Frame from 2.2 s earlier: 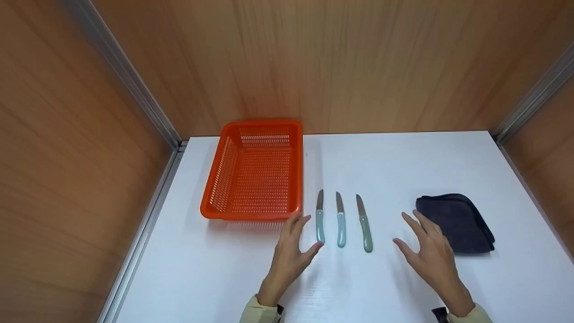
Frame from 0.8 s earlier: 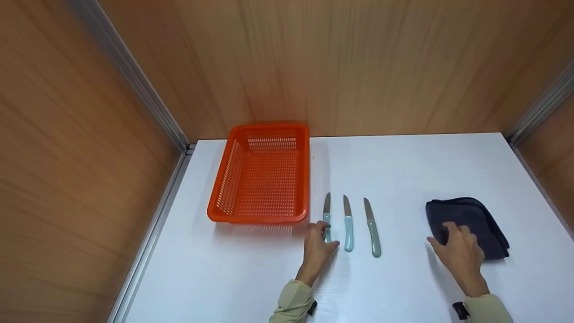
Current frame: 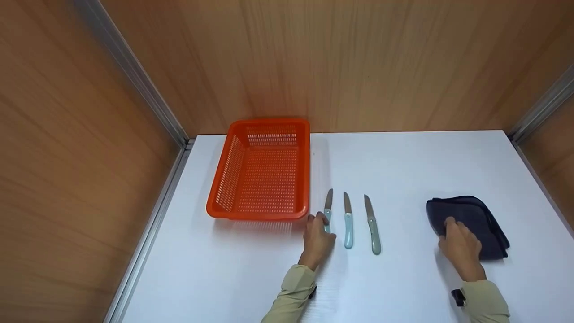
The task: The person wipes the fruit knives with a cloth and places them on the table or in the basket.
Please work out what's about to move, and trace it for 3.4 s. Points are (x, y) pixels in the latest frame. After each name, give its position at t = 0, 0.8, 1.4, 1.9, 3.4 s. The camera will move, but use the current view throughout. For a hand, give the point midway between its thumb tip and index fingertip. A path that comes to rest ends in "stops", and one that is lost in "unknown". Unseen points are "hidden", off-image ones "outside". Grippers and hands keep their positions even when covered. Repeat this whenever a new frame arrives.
light blue fruit knife: (327, 214) (326, 213) (322, 215) (322, 216) (360, 225)
dark navy cloth: (468, 223) (469, 226) (470, 229) (469, 231) (429, 223)
left hand: (327, 229) (315, 223) (311, 224) (308, 223) (334, 235)
right hand: (441, 232) (436, 237) (444, 235) (443, 238) (442, 220)

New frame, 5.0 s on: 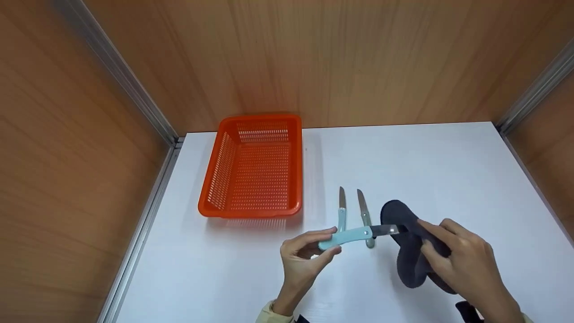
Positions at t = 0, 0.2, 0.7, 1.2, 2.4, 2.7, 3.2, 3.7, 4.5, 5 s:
dark navy cloth: (413, 244) (419, 239) (414, 240) (404, 228) (402, 247) (411, 247) (411, 242) (396, 228) (400, 250) (414, 242)
right hand: (420, 232) (429, 231) (419, 233) (384, 248) (403, 242) (418, 236) (419, 235) (381, 249) (402, 244) (422, 236)

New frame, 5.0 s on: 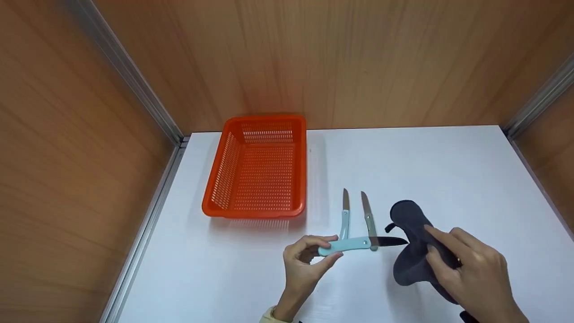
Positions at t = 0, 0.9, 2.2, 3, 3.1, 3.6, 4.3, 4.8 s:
light blue fruit knife: (362, 242) (364, 247) (356, 250) (362, 254) (363, 255) (364, 259) (359, 254) (355, 253)
dark navy cloth: (418, 246) (394, 238) (417, 260) (422, 248) (416, 248) (398, 242) (393, 239) (400, 252)
right hand: (427, 240) (389, 257) (422, 253) (435, 244) (430, 246) (380, 265) (387, 259) (405, 249)

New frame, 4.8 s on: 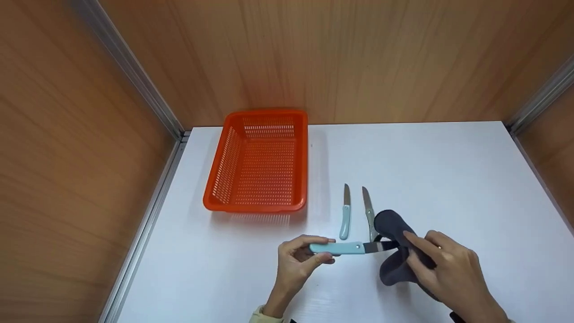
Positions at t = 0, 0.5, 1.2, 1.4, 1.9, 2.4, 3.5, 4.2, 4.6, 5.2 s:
light blue fruit knife: (356, 248) (358, 244) (358, 244) (358, 244) (354, 243) (350, 243) (353, 246) (342, 243) (350, 243) (351, 244)
dark navy cloth: (401, 248) (396, 244) (392, 230) (394, 230) (394, 244) (409, 245) (389, 232) (400, 247) (386, 245) (385, 232)
left hand: (325, 248) (329, 246) (329, 248) (327, 248) (322, 244) (320, 243) (321, 247) (311, 241) (318, 243) (320, 243)
right hand: (406, 244) (405, 245) (376, 253) (382, 251) (394, 246) (414, 241) (380, 250) (403, 241) (391, 247) (368, 254)

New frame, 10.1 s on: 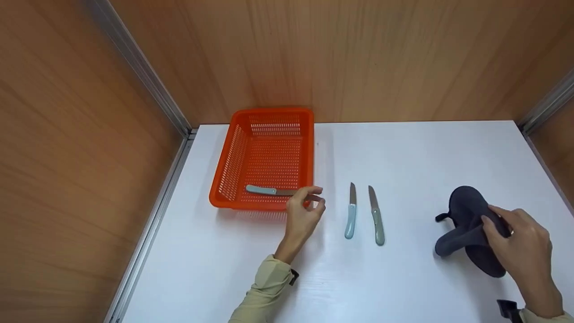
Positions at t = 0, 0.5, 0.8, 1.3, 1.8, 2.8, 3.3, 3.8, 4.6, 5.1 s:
light blue fruit knife: (352, 210) (352, 210) (352, 209) (352, 208) (348, 209) (348, 210) (362, 224) (367, 235) stops
dark navy cloth: (472, 229) (474, 231) (471, 233) (467, 235) (468, 237) (464, 235) (451, 231) (416, 237) (402, 223) (407, 240)
left hand: (319, 196) (347, 219) (349, 218) (341, 220) (338, 217) (335, 215) (341, 230) (345, 240) (345, 244) (341, 241)
right hand: (486, 215) (486, 217) (484, 219) (480, 221) (478, 223) (475, 222) (464, 219) (422, 227) (380, 245) (412, 234)

